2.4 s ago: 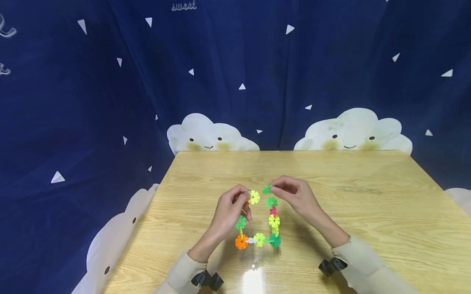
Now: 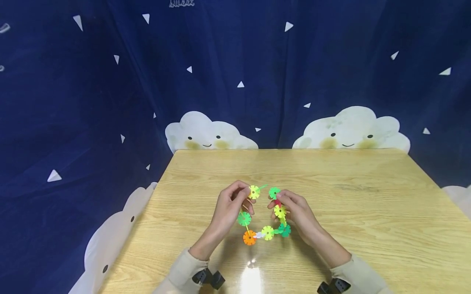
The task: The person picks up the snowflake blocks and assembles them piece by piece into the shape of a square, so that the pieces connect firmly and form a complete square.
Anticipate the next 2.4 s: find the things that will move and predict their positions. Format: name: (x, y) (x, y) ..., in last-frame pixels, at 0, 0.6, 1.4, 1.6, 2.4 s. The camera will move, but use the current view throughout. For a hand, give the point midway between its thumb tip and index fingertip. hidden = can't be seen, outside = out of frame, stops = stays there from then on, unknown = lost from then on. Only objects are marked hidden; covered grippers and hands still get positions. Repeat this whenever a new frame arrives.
multicolored snowflake block frame: (265, 216) (267, 218) (269, 219) (271, 220) (282, 206)
green snowflake block: (263, 188) (266, 193) (270, 197) (271, 198) (291, 186)
left hand: (254, 191) (262, 193) (267, 202) (268, 203) (263, 198)
right hand: (276, 196) (278, 194) (280, 196) (280, 196) (301, 189)

